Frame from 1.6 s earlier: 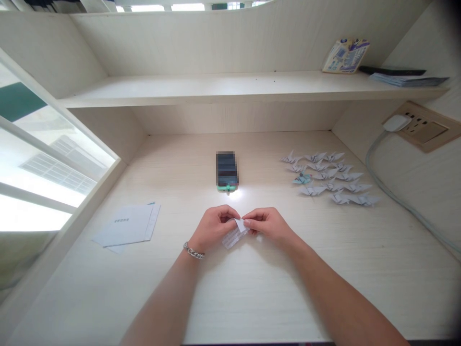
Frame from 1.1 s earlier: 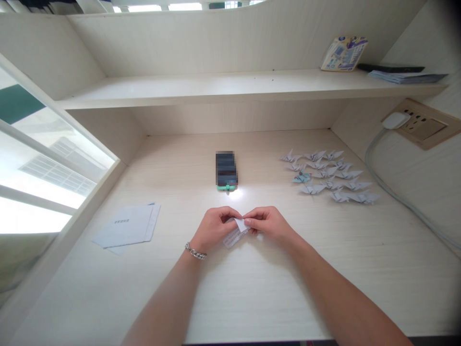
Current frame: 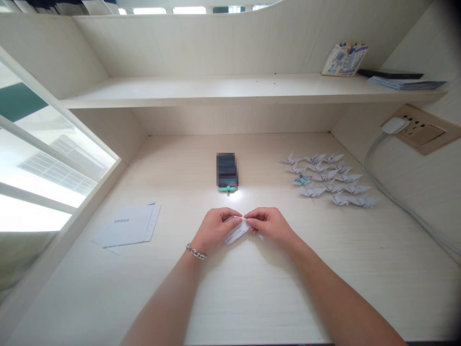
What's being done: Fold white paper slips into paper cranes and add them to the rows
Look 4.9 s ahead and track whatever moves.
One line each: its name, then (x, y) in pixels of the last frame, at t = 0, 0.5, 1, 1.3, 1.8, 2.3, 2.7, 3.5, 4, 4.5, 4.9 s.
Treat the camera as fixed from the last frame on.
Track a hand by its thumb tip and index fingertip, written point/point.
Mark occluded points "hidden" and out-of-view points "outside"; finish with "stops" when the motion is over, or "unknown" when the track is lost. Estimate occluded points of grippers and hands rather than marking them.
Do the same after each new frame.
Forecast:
right hand: (248, 222)/(244, 221) (247, 224)/(244, 224) (246, 223)/(244, 224) (248, 220)/(246, 215) (248, 218)/(246, 213) (250, 217)/(247, 216) (252, 213)/(248, 215) (248, 221)/(245, 223) stops

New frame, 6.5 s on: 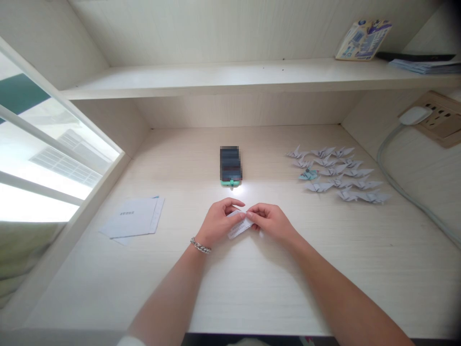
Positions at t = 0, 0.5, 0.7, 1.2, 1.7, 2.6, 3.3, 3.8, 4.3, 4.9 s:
folded white paper slip: (240, 223) (237, 216) (238, 216) (240, 222) (239, 220) (241, 206) (243, 218) (241, 220) (243, 223) (244, 223)
left hand: (245, 215)/(245, 208) (235, 207)/(235, 202) (237, 208)/(237, 202) (241, 213)/(243, 207) (238, 210)/(238, 204) (239, 206)/(240, 206) (238, 212)/(242, 210) (234, 211)/(239, 209) (241, 214)/(244, 208) (241, 213)/(244, 207)
right hand: (249, 215)/(248, 219) (258, 205)/(257, 212) (256, 206)/(254, 211) (250, 213)/(248, 211) (255, 211)/(253, 209) (251, 211)/(248, 208) (252, 214)/(247, 213) (255, 216)/(247, 209) (248, 217)/(244, 215) (250, 217)/(246, 216)

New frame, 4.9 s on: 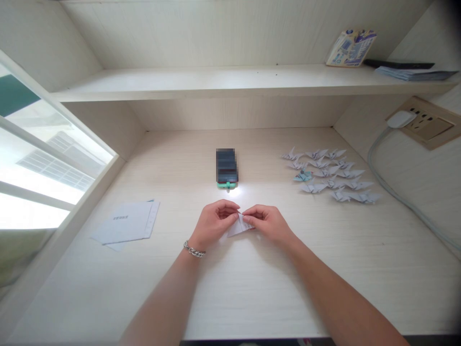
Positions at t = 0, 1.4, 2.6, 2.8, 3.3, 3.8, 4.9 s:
folded white paper slip: (240, 226) (239, 226) (237, 225) (237, 226) (237, 221) (237, 217) (236, 217)
right hand: (246, 219)/(242, 218) (252, 228)/(237, 218) (244, 219)/(242, 216) (244, 219)/(242, 217) (244, 216)/(244, 214) (246, 215)/(247, 211) (251, 210)/(248, 208)

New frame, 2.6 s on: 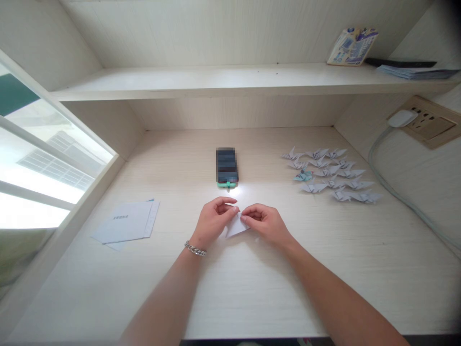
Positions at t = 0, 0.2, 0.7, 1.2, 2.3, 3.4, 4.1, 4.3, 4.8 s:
right hand: (245, 218)/(242, 216) (245, 219)/(242, 217) (245, 216)/(244, 214) (247, 215)/(247, 211) (252, 210)/(249, 208) (248, 212)/(245, 222) (252, 208)/(247, 214) (250, 213)/(246, 214) (252, 209)/(249, 213)

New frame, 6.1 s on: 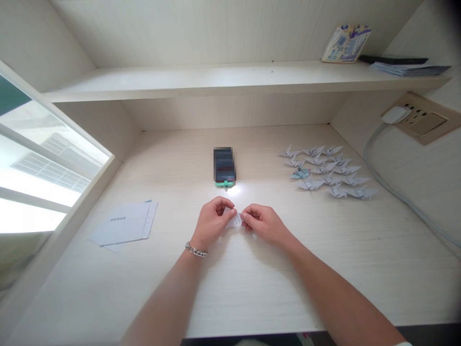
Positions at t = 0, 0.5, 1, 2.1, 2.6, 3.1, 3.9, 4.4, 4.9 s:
folded white paper slip: (235, 220) (232, 220) (238, 221) (242, 226) (234, 210) (239, 230) (245, 224) (247, 221) (244, 217)
left hand: (235, 211)/(234, 208) (230, 205)/(232, 196) (237, 211)/(238, 215) (242, 213)/(241, 218) (228, 201)/(227, 203) (237, 217)/(240, 221) (235, 216)/(239, 221) (237, 216)/(241, 208) (235, 213)/(235, 217)
right hand: (244, 216)/(243, 223) (247, 215)/(246, 221) (245, 215)/(241, 220) (246, 218)/(245, 222) (250, 208)/(248, 211) (245, 213)/(244, 216) (253, 207)/(255, 213) (255, 205)/(257, 211) (255, 201)/(249, 204)

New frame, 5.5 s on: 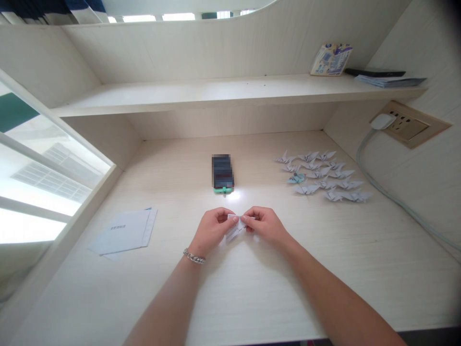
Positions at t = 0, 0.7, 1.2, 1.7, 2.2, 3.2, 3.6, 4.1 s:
folded white paper slip: (235, 228) (235, 226) (237, 226) (234, 222) (233, 218) (243, 235) (243, 233) (236, 223)
left hand: (237, 218)/(236, 220) (234, 215)/(234, 218) (233, 216)/(233, 219) (230, 213)/(229, 216) (228, 210)/(227, 212) (230, 225)/(234, 229) (234, 224)/(237, 228) (234, 214)/(235, 218)
right hand: (244, 218)/(245, 223) (245, 217)/(243, 221) (247, 224)/(246, 228) (249, 217)/(247, 221) (252, 214)/(250, 217) (253, 218)/(254, 224) (252, 218)/(253, 223) (250, 217)/(248, 220)

